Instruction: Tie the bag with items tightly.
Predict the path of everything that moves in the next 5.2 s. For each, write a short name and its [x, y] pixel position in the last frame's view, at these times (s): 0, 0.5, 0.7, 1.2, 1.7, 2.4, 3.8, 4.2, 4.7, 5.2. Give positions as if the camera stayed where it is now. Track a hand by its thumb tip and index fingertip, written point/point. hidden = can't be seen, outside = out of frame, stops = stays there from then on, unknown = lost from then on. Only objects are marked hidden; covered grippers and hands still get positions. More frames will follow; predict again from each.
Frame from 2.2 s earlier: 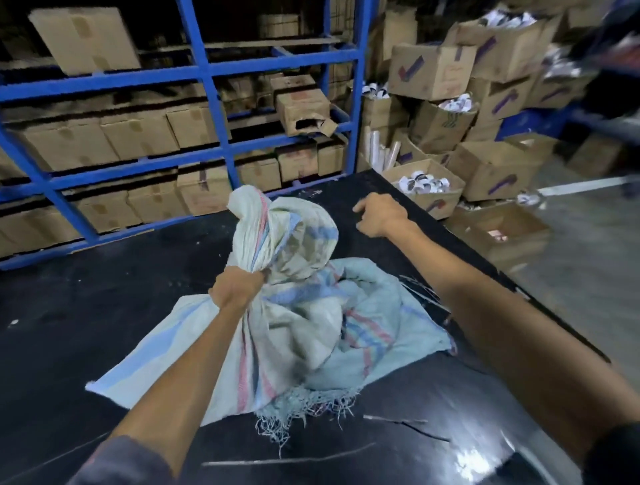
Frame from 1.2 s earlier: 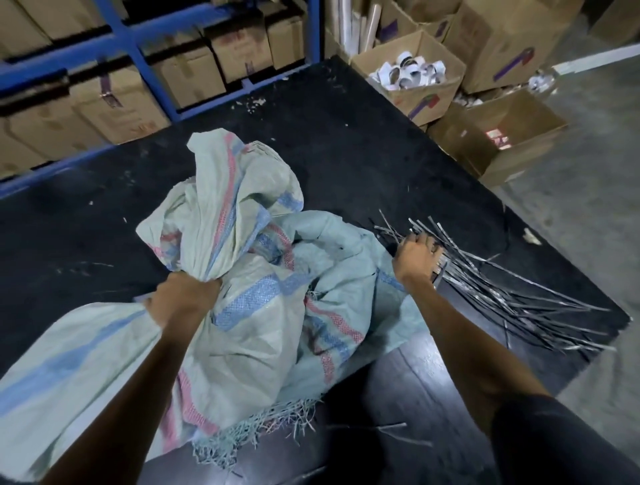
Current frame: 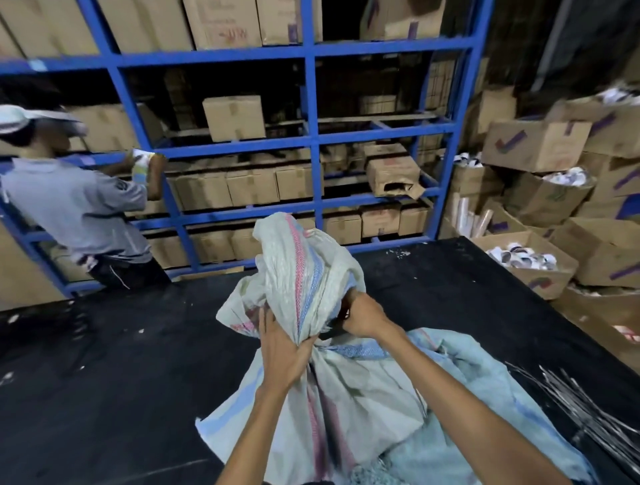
white striped woven sack: [320, 362] [313, 356] [309, 357] [282, 371] [275, 380] [288, 386] [299, 410] [304, 417] [302, 418] [309, 418]
thin gray tie strip: [344, 319] [329, 314] [323, 313] [304, 345] [300, 361] [312, 376] [338, 378] [337, 383] [337, 383] [345, 385]
left hand: [319, 323]/[292, 293] [317, 314]/[299, 303] [307, 308]/[280, 329] [311, 315]/[296, 338] [288, 331]/[246, 338] [280, 330]/[244, 337] [334, 371]/[338, 371] [343, 368]/[343, 370] [330, 375]/[343, 368] [349, 378]/[348, 370]
right hand: [340, 321]/[345, 310] [322, 310]/[322, 310] [334, 311]/[332, 316] [299, 366]/[290, 365] [302, 378]/[292, 390] [329, 385]/[316, 392] [347, 389]/[339, 385] [344, 377]/[354, 395] [346, 381]/[362, 389] [351, 379]/[357, 395]

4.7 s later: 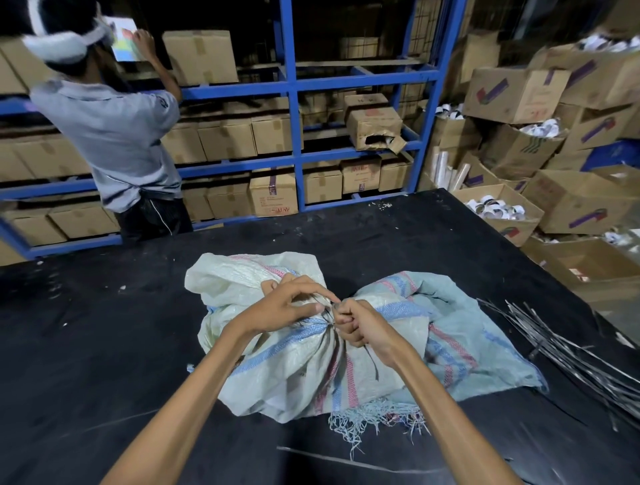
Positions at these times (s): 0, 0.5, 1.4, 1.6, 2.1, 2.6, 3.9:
white striped woven sack: [300, 345] [307, 345] [309, 355] [310, 352] [308, 351] [309, 348] [297, 335]
thin gray tie strip: [332, 313] [340, 315] [351, 316] [350, 316] [348, 317] [341, 313] [310, 296]
left hand: [326, 307]/[338, 299] [343, 308]/[342, 301] [353, 314]/[357, 304] [353, 315]/[350, 314] [339, 311]/[345, 310] [342, 292]/[330, 311] [309, 268]/[299, 286]
right hand: [340, 311]/[356, 316] [345, 309]/[352, 321] [359, 315]/[362, 327] [358, 315]/[362, 329] [355, 318]/[352, 320] [343, 306]/[344, 316] [317, 295]/[331, 284]

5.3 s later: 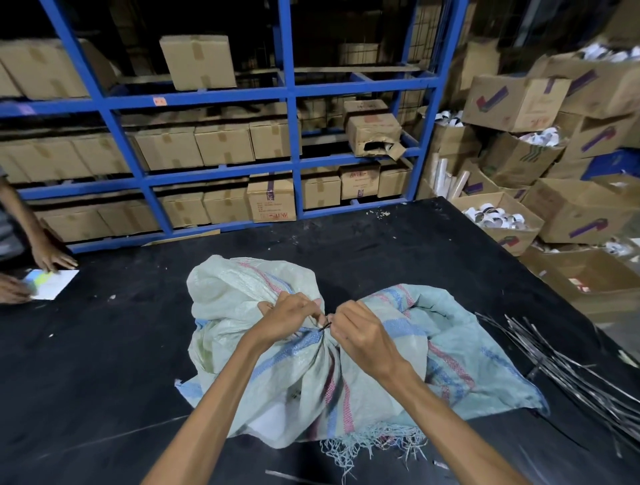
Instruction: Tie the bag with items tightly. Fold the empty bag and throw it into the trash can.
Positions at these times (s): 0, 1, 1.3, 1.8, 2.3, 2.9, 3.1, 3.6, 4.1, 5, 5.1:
white striped woven sack: [300, 352] [295, 356] [295, 357] [235, 368] [190, 477] outside [223, 456] stops
light blue frayed woven sack: [458, 355] [458, 355] [458, 355] [458, 355] [458, 355] [458, 355] [458, 355] [409, 355] [407, 345] [445, 238] [435, 234]
left hand: [323, 302]/[321, 326] [292, 356]/[280, 310] [276, 333]/[270, 324] [180, 308]/[179, 323] [126, 417]/[134, 432] [167, 438]/[191, 406] [269, 396]/[272, 353] [357, 352]/[319, 337] [361, 349]/[346, 345] [408, 235]/[392, 249] [392, 236]/[403, 245]
right hand: [341, 312]/[341, 331] [332, 349]/[335, 321] [338, 332]/[338, 331] [269, 285]/[281, 300] [214, 382]/[229, 392] [272, 430]/[272, 403] [361, 360]/[364, 342] [461, 351]/[494, 346] [457, 346]/[468, 344] [464, 296]/[453, 277] [482, 276]/[480, 268]

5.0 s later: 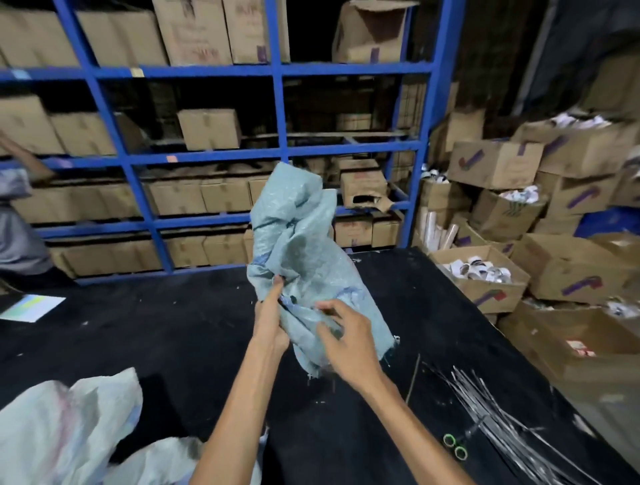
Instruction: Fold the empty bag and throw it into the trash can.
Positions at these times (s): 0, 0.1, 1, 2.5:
light blue frayed woven sack: [308, 270] [296, 265] [339, 269] outside
left hand: [282, 267]/[291, 283] [268, 267]/[289, 277] [288, 270]/[259, 253] outside
right hand: [317, 322]/[313, 306] [338, 306]/[343, 299] [360, 278]/[366, 277] outside

